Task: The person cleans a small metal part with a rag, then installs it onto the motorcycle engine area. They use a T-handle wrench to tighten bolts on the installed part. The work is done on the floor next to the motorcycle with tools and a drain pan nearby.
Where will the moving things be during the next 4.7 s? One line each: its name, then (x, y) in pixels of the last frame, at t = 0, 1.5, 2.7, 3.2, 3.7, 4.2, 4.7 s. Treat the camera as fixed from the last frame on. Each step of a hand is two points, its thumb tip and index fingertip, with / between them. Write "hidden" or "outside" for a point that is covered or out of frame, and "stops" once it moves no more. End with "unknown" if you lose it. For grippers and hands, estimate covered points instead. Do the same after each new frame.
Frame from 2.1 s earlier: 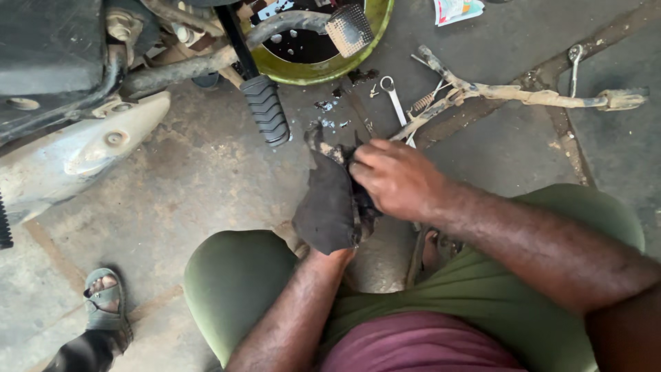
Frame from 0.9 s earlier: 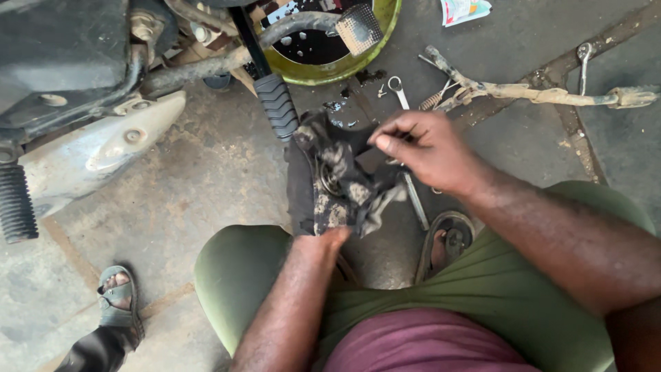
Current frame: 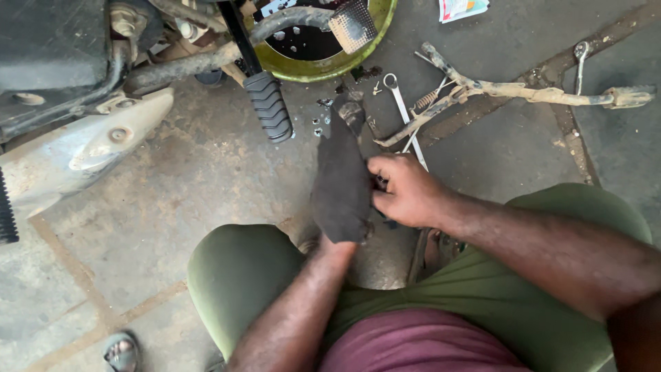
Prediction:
dark grey rag: (343, 176) (377, 212) (422, 193) (414, 201) (402, 115) stops
round metal oil filter cover: hidden (353, 111) (415, 75) stops
green and white plastic packet: (462, 9) (462, 9) outside outside outside (466, 78) (498, 74)
T-handle wrench: (423, 119) (423, 119) (423, 119) (423, 119) (423, 119) (423, 119) (473, 101)
left hand: (370, 173)/(358, 166) (421, 269)/(410, 250) (466, 229)/(458, 220) (471, 227)/(446, 208) (488, 110)/(478, 102) (381, 123)/(386, 124) (409, 108)/(412, 109)
right hand: (370, 193)/(369, 181) (368, 121)/(368, 114) outside outside (505, 140)/(510, 88) (468, 237)/(460, 209) (475, 145)/(475, 146)

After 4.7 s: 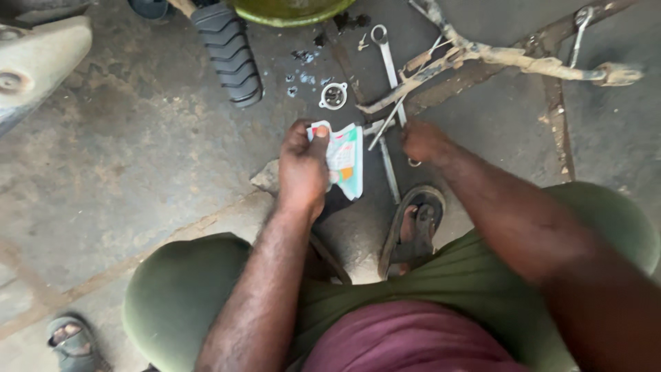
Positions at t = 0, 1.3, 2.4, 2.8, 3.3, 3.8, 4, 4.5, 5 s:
green and white plastic packet: (343, 158) (256, 138) (298, 93) (303, 85) (304, 77) (304, 85) (303, 93) (431, 76) (482, 96)
T-handle wrench: (403, 101) (432, 107) (359, 97) (373, 95) (372, 89) (424, 66) (530, 87) (583, 80) (583, 80)
left hand: (324, 128)/(327, 128) (255, 118)/(255, 107) (315, 100)/(282, 88) (319, 95)/(282, 81) (320, 85)/(286, 72) (322, 91)/(289, 74) (319, 103)/(291, 80) (417, 79)/(406, 65) (445, 83)/(439, 79)
right hand: (402, 142)/(403, 142) (471, 117)/(474, 116) (386, 121)/(397, 127) (392, 115)/(401, 120) (392, 111)/(404, 116) (455, 89)/(469, 104) (552, 99)/(574, 96) (443, 102)/(425, 89) (441, 117)/(445, 115)

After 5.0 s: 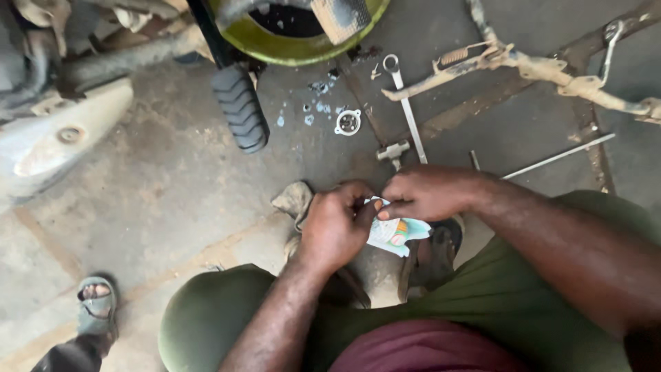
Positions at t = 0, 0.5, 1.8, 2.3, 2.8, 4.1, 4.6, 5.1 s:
green and white plastic packet: (395, 229) (368, 204) (370, 155) (373, 157) (389, 164) hidden (506, 150) (506, 150)
orange oil filter: hidden hidden hidden hidden (398, 168) (422, 128) (387, 92) hidden
left hand: (375, 204)/(372, 198) (349, 162)/(345, 175) (341, 153)/(352, 151) (351, 167)/(353, 167) (362, 170)/(365, 175) (394, 151)/(402, 140) (369, 108)/(369, 103) outside
right hand: (384, 220)/(394, 212) (397, 199)/(391, 189) (389, 200)/(383, 168) (399, 181)/(392, 161) (388, 186)/(397, 142) (443, 128)/(429, 100) (432, 100)/(430, 75) (439, 107)/(437, 94)

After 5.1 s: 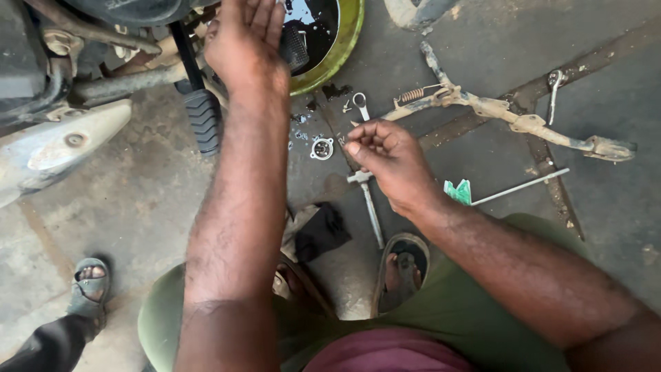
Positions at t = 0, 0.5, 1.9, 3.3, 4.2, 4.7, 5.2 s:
round metal oil filter cover: (322, 149) (322, 149) (314, 144) (317, 39) outside outside outside
left hand: outside outside (278, 107)/(282, 116) (301, 49)/(304, 50) (271, 5)/outside outside outside
right hand: (352, 148)/(351, 137) (340, 127)/(345, 121) (314, 130)/(309, 140) (319, 29)/(306, 40) outside outside outside

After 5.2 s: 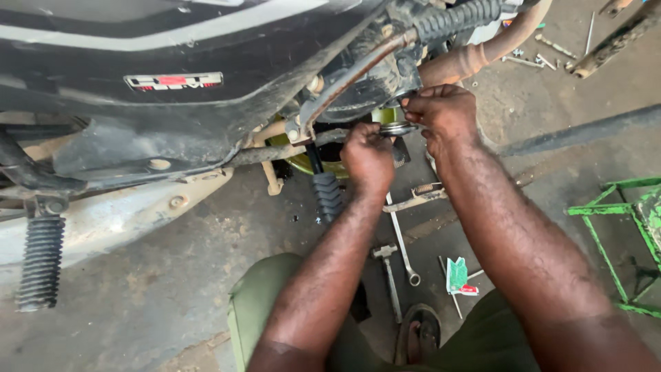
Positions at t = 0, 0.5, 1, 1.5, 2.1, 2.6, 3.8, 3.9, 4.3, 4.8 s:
round metal oil filter cover: (397, 128) (405, 116) (404, 110) (410, 103) (409, 99) (410, 99) (410, 97) (409, 97) (404, 97) (402, 97)
left hand: (386, 136)/(377, 127) (393, 125)/(386, 116) (399, 118)/(388, 108) (401, 112)/(389, 104) (404, 108)/(392, 104) (398, 108)/(390, 104) (402, 106)/(391, 115) stops
right hand: (406, 101)/(419, 96) (409, 99)/(422, 86) (410, 95)/(428, 79) (418, 89)/(432, 79) (423, 95)/(438, 85) (411, 103)/(418, 91) (416, 104)/(422, 85) (415, 105)/(424, 80) (410, 104)/(419, 71) (409, 103)/(418, 72)

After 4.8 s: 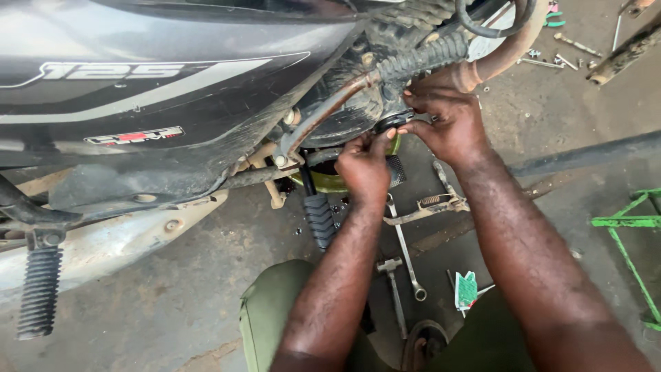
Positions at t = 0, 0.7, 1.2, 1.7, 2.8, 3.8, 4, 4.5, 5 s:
round metal oil filter cover: (393, 122) (395, 121) (399, 119) (400, 120) (397, 123) (402, 119) stops
small silver bolt: hidden hidden hidden hidden hidden (394, 223) (422, 193) (429, 119) (426, 112)
left hand: (389, 131)/(381, 136) (392, 131)/(387, 134) (393, 128)/(383, 136) (396, 128)/(385, 134) (397, 129)/(385, 136) (403, 124)/(389, 135) (403, 121)/(388, 129) stops
right hand: (399, 129)/(407, 97) (402, 126)/(411, 95) (405, 127)/(412, 93) (408, 125)/(414, 94) (409, 217)/(404, 210) (396, 214)/(397, 208) (428, 196)/(430, 190) (434, 129)/(435, 121) (427, 119)/(429, 119)

